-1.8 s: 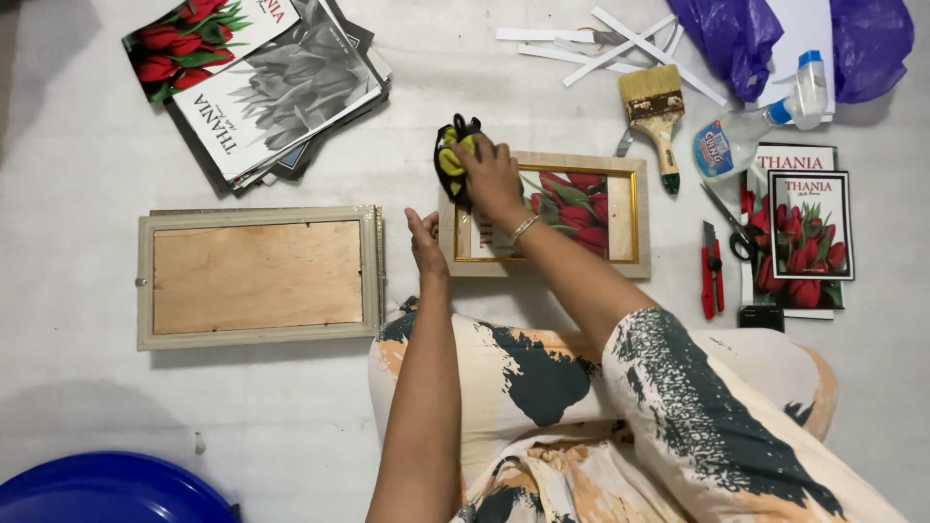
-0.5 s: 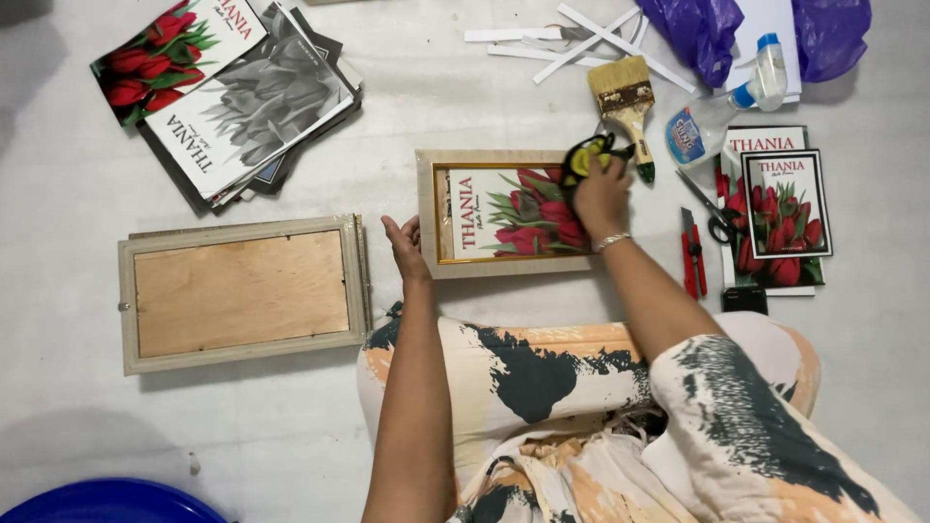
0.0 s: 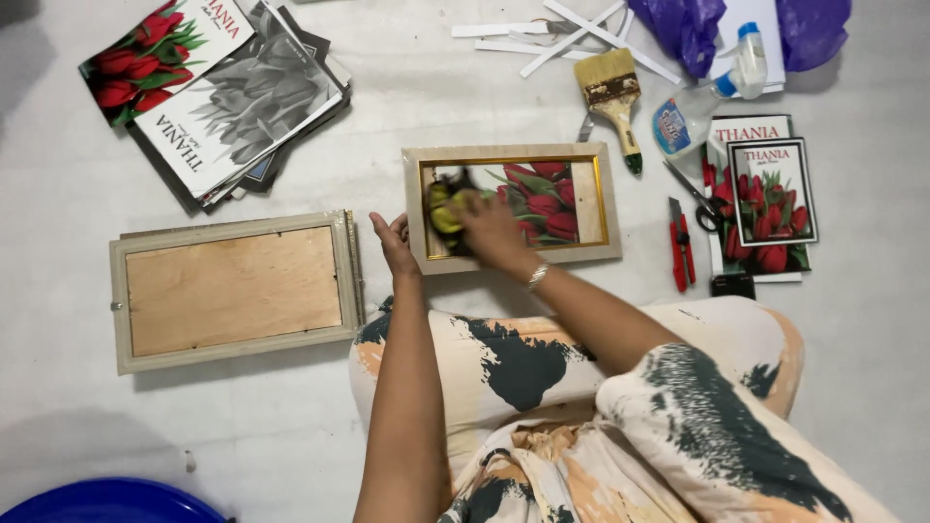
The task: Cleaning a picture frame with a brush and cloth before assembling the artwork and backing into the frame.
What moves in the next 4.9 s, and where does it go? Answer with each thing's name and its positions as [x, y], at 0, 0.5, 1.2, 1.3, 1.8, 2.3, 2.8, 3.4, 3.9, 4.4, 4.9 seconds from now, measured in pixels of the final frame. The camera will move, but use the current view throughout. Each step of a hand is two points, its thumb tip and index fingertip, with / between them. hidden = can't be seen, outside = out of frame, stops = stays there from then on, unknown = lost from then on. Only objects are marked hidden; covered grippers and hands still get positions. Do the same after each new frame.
black and yellow cloth: [452, 208] [483, 208] [584, 235] [567, 237] [428, 248] [537, 201] [484, 190] [432, 242] [432, 158] [559, 176] [573, 182]
left hand: [369, 214]/[411, 210] [372, 212]/[412, 209] [366, 212]/[409, 208] [367, 212]/[411, 208] [362, 215]/[408, 208] [375, 210]/[413, 210] [377, 212]/[411, 212] [373, 214]/[412, 213] [372, 214]/[414, 211] [376, 207]/[408, 212] [414, 223]/[413, 222]
right hand: [469, 229]/[453, 210] [487, 239]/[481, 212] [611, 249]/[595, 228] [590, 252]/[574, 230] [458, 260]/[436, 241] [548, 227]/[546, 201] [500, 207]/[486, 186] [449, 260]/[432, 233] [442, 173]/[427, 143] [563, 197]/[555, 166] [636, 208]/[641, 199]

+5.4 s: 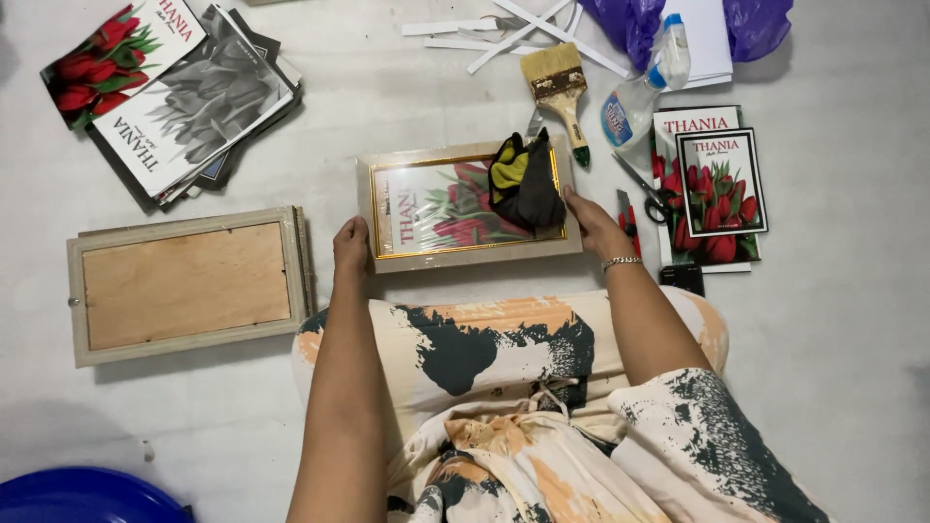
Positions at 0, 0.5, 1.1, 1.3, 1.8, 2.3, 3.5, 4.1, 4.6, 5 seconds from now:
black and yellow cloth: [525, 183] [525, 183] [504, 166] [522, 192] [374, 219] [496, 197] [338, 187] [347, 171] [508, 134] [514, 219]
gold-trimmed picture frame with tulip print: [469, 203] [465, 201] [454, 205] [450, 205] [447, 203] [446, 204] [443, 201] stops
left hand: [361, 215]/[361, 213] [359, 215]/[356, 214] [561, 192]/[518, 160] [538, 243]/[542, 199] [401, 243]/[372, 222] [498, 229]/[498, 196] [355, 204]/[333, 189] [363, 186]/[341, 167] [530, 156]/[517, 126] [527, 247]/[531, 216]
right hand: [565, 185]/[562, 196] [566, 179]/[558, 189] [557, 187]/[549, 189] [553, 193]/[547, 189] [547, 179]/[536, 182] [556, 181]/[535, 186] [546, 170]/[542, 177] [544, 173]/[539, 179] [551, 180]/[546, 186] [550, 182]/[535, 191]

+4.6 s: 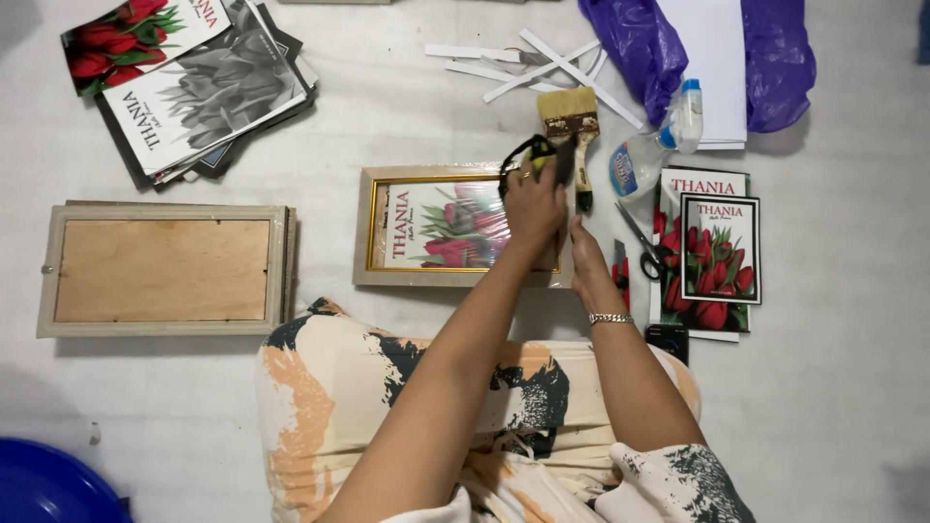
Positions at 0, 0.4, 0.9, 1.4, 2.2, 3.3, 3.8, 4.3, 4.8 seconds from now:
black and yellow cloth: [539, 163] [537, 248] [518, 159] [497, 242] [466, 238] [421, 162] [386, 210] [386, 201] [375, 167]
left hand: [562, 190]/[553, 159] [548, 280]/[556, 250] [525, 177]/[527, 152] [495, 262]/[503, 239] [464, 252]/[468, 231] [430, 180]/[423, 156] [385, 226]/[381, 206] [392, 227]/[388, 199] [399, 179]/[383, 160]

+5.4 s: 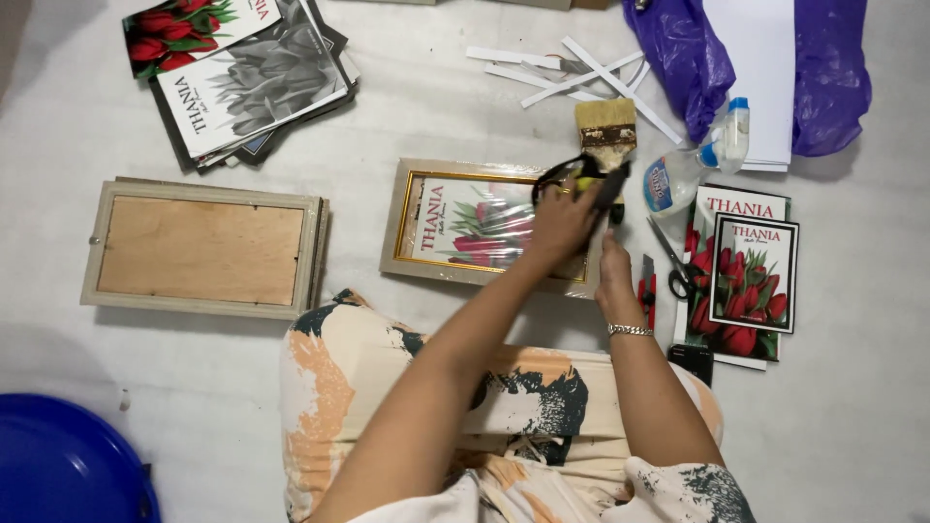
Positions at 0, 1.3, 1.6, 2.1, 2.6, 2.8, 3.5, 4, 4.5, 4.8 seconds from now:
black and yellow cloth: [584, 189] [442, 230] [451, 242] [546, 245] [437, 206] [533, 213] [395, 170] [401, 161] [557, 174] [589, 195]
left hand: [594, 210]/[597, 182] [445, 256]/[445, 225] [455, 268]/[461, 239] [548, 269]/[557, 244] [460, 227]/[446, 204] [552, 240]/[547, 208] [413, 190]/[398, 166] [421, 181]/[405, 160] [573, 200]/[570, 174] [591, 220]/[599, 196]

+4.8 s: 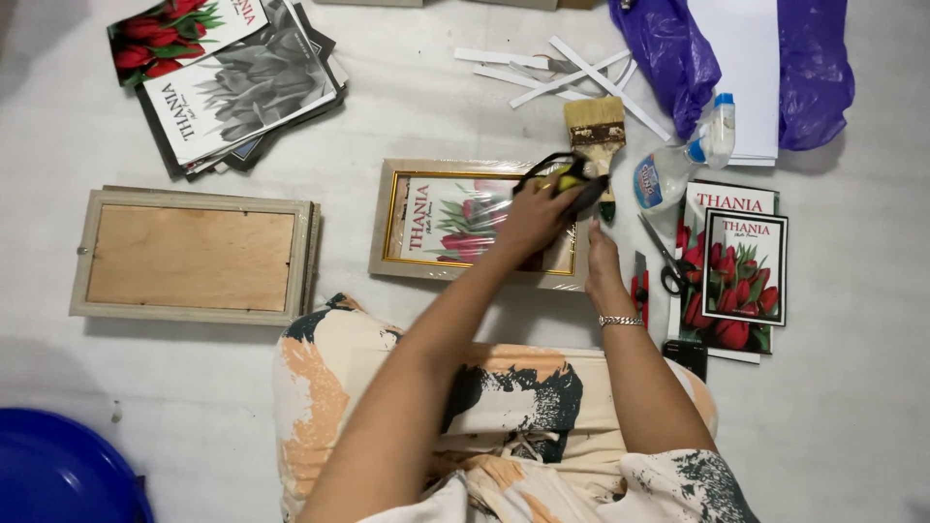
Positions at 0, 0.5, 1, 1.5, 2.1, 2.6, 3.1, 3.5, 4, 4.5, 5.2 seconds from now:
black and yellow cloth: [570, 186] [400, 193] [553, 215] [377, 214] [551, 242] [383, 231] [549, 224] [388, 187] [552, 163] [378, 161] [517, 178]
left hand: [573, 210]/[580, 186] [421, 209]/[407, 187] [557, 243]/[564, 212] [396, 234]/[382, 208] [567, 273]/[570, 242] [377, 254]/[388, 229] [561, 251]/[569, 223] [395, 203]/[399, 190] [582, 185]/[571, 161] [391, 178]/[382, 160] [524, 193]/[528, 176]
right hand: [598, 219]/[594, 224] [595, 211]/[585, 215] [593, 218]/[588, 220] [595, 215]/[579, 216] [592, 218]/[574, 222] [589, 214]/[572, 216] [586, 215]/[566, 216] [588, 217]/[569, 219] [590, 213]/[572, 214] [589, 213]/[574, 214] [596, 216]/[579, 217]

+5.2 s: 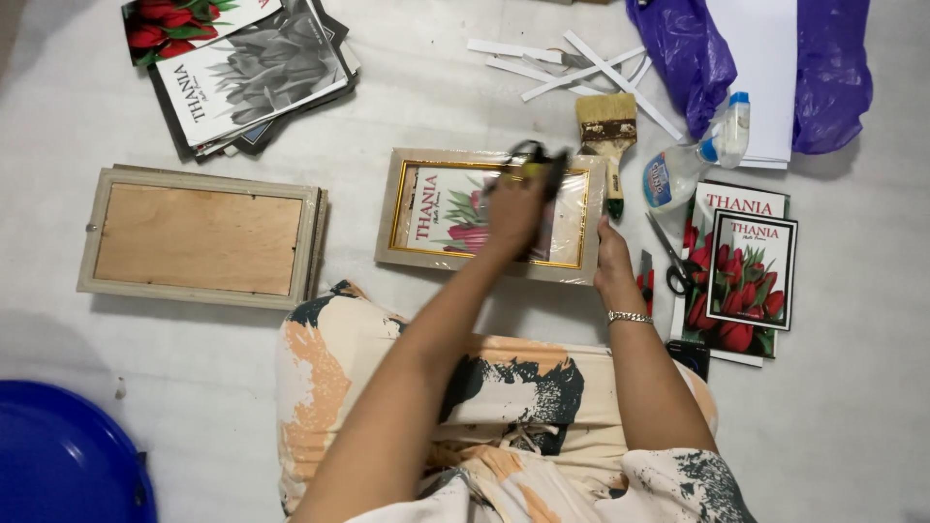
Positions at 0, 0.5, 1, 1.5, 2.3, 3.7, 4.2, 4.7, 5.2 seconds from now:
black and yellow cloth: [532, 174] [384, 189] [566, 209] [398, 212] [572, 156] [495, 186] [467, 230] [461, 148] [426, 201]
left hand: [538, 189]/[543, 172] [407, 200]/[388, 181] [569, 234]/[580, 206] [418, 230]/[406, 205] [585, 173]/[586, 152] [500, 201]/[509, 182] [471, 247]/[478, 222] [474, 164]/[469, 139] [432, 216]/[438, 191]

